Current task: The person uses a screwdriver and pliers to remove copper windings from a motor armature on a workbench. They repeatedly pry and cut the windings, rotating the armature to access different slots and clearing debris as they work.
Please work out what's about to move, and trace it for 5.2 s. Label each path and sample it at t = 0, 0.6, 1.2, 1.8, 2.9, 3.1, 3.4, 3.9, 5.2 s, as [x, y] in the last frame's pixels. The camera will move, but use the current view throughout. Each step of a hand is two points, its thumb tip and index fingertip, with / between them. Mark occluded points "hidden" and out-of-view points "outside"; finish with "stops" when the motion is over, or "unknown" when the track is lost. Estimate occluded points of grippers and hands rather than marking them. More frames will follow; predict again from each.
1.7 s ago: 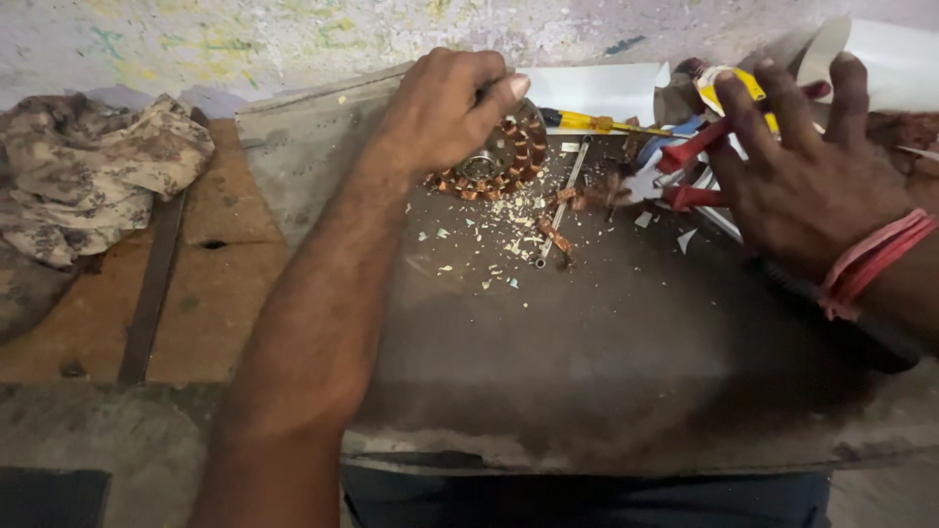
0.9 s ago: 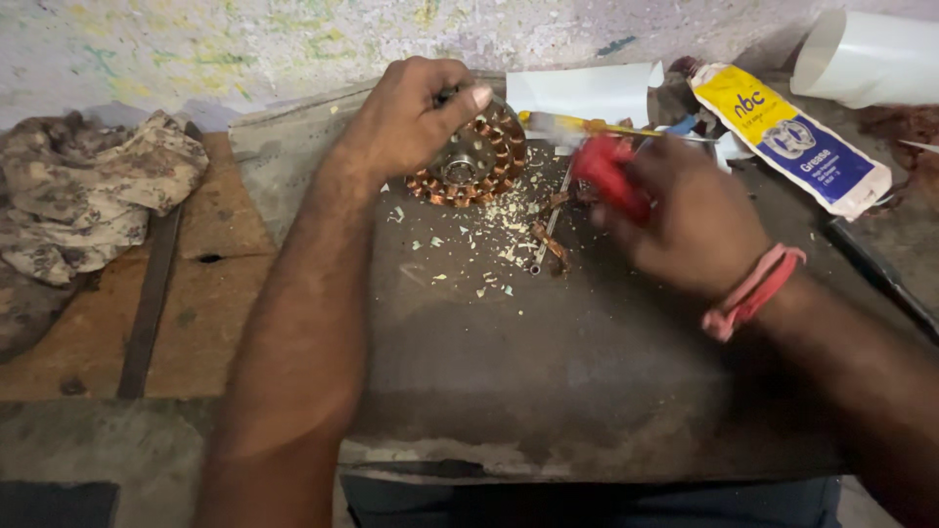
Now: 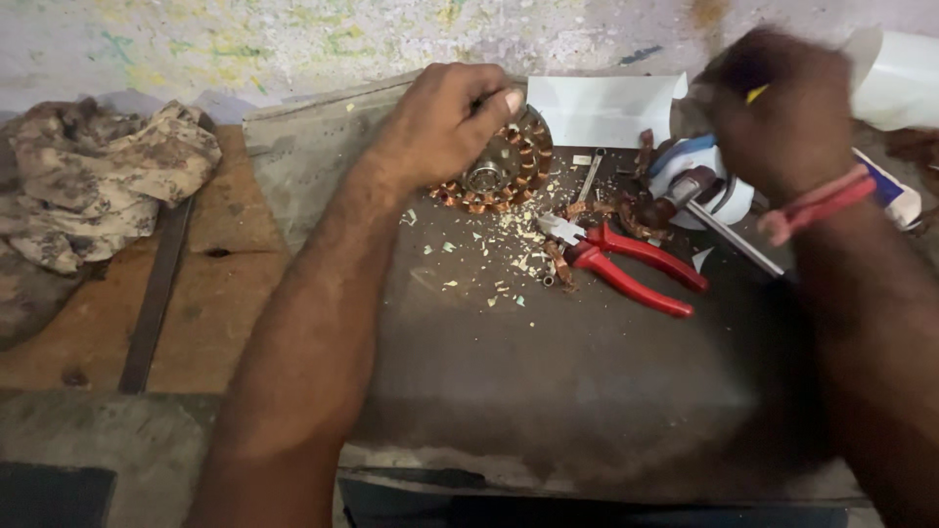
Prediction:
yellow and black screwdriver: [754, 95] [681, 207] [662, 177] [672, 213] [603, 250] [633, 238] [650, 199] [615, 253] [678, 206]
left hand: [517, 98]/[501, 123] [511, 99]/[506, 114] [520, 108]/[510, 119] [520, 105]/[508, 122] [526, 112]/[512, 119] [526, 118]/[514, 121] [525, 114]/[516, 115] [531, 123]/[522, 114] [517, 108]/[508, 113]
right hand: [699, 84]/[704, 70] [559, 141]/[569, 141] [554, 146]/[564, 145] [561, 149]/[576, 154] [547, 174]/[558, 169] [542, 156]/[554, 163] [539, 154]/[553, 154] [556, 182]/[556, 168] [545, 158]/[557, 166]

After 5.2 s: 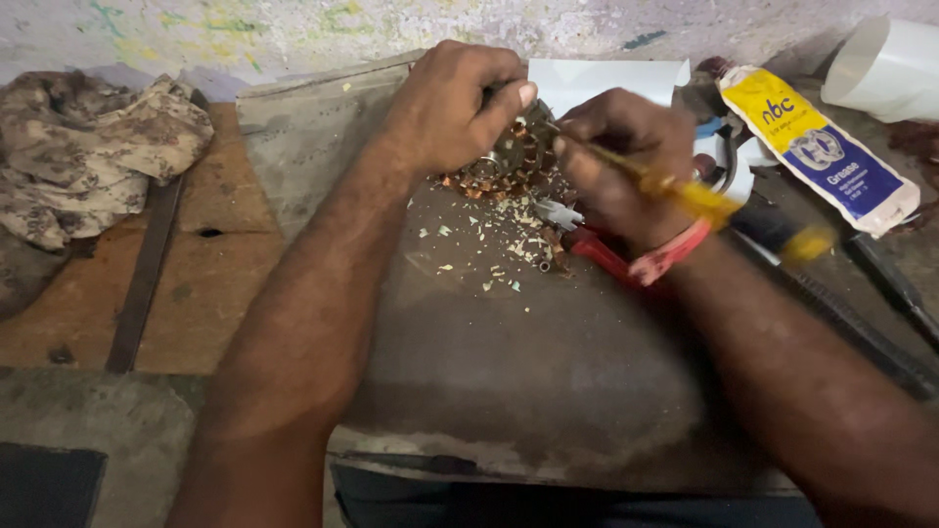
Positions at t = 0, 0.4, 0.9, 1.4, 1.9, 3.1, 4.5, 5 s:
round motor armature with copper windings: [506, 153] [505, 152] [505, 154] [507, 155] [500, 153] [511, 154] [499, 146] [537, 134]
yellow and black screwdriver: [693, 197] [650, 235] [659, 231] [663, 227] [672, 232] [650, 201] [760, 43] [619, 177]
left hand: [530, 90]/[520, 96] [535, 85]/[527, 81] [529, 92]/[517, 92] [529, 92]/[516, 100] [527, 79]/[513, 98] [533, 101]/[529, 80] [510, 97]/[506, 72] [544, 137]/[549, 108]
right hand: [558, 143]/[570, 151] [562, 159]/[574, 158] [567, 149]/[575, 157] [571, 133]/[589, 151] [570, 142]/[582, 147] [568, 121]/[579, 125] [712, 76]/[730, 74] [607, 156]/[630, 97]

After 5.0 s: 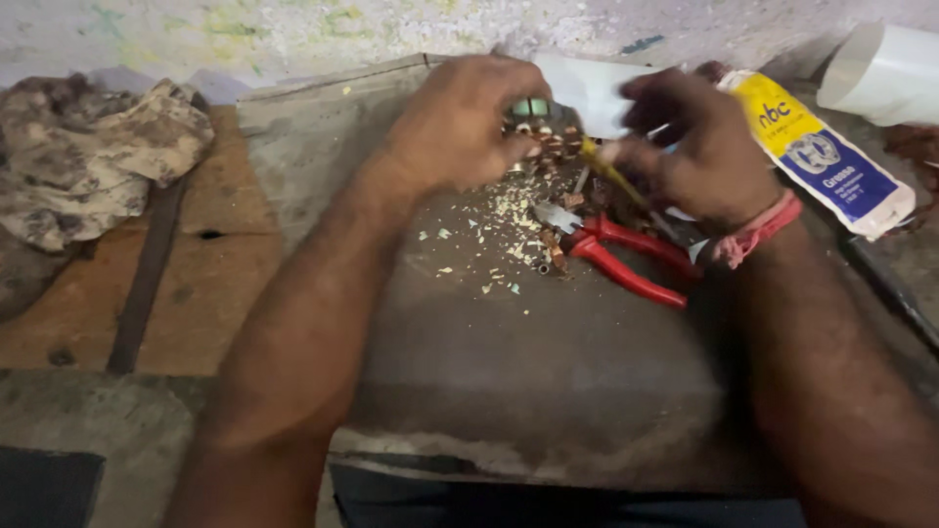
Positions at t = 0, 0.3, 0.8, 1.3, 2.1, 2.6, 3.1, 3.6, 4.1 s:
round motor armature with copper windings: [534, 132] [575, 149] [550, 162] [537, 156] [527, 135] [531, 134] [534, 134] [535, 130] [541, 127]
red-handled cutting pliers: [610, 249] [610, 249] [610, 249] [610, 249] [694, 228] [640, 246] [628, 255] [631, 267] [612, 270]
yellow and black screwdriver: [616, 176] hidden hidden hidden [595, 182] stops
left hand: [540, 136]/[546, 106] [572, 165]/[569, 129] [495, 109]/[529, 85] [546, 89]/[536, 48] [524, 64]/[510, 30] [525, 62]/outside [544, 46]/outside [568, 83]/outside [587, 100]/outside
right hand: [604, 155]/[628, 95] [588, 168]/[589, 118] [593, 165]/[593, 108] [609, 162]/[627, 94] [724, 250]/[710, 233] [691, 274]/[663, 268] [661, 278]/[641, 278] [650, 272]/[644, 285] [622, 270]/[621, 282]

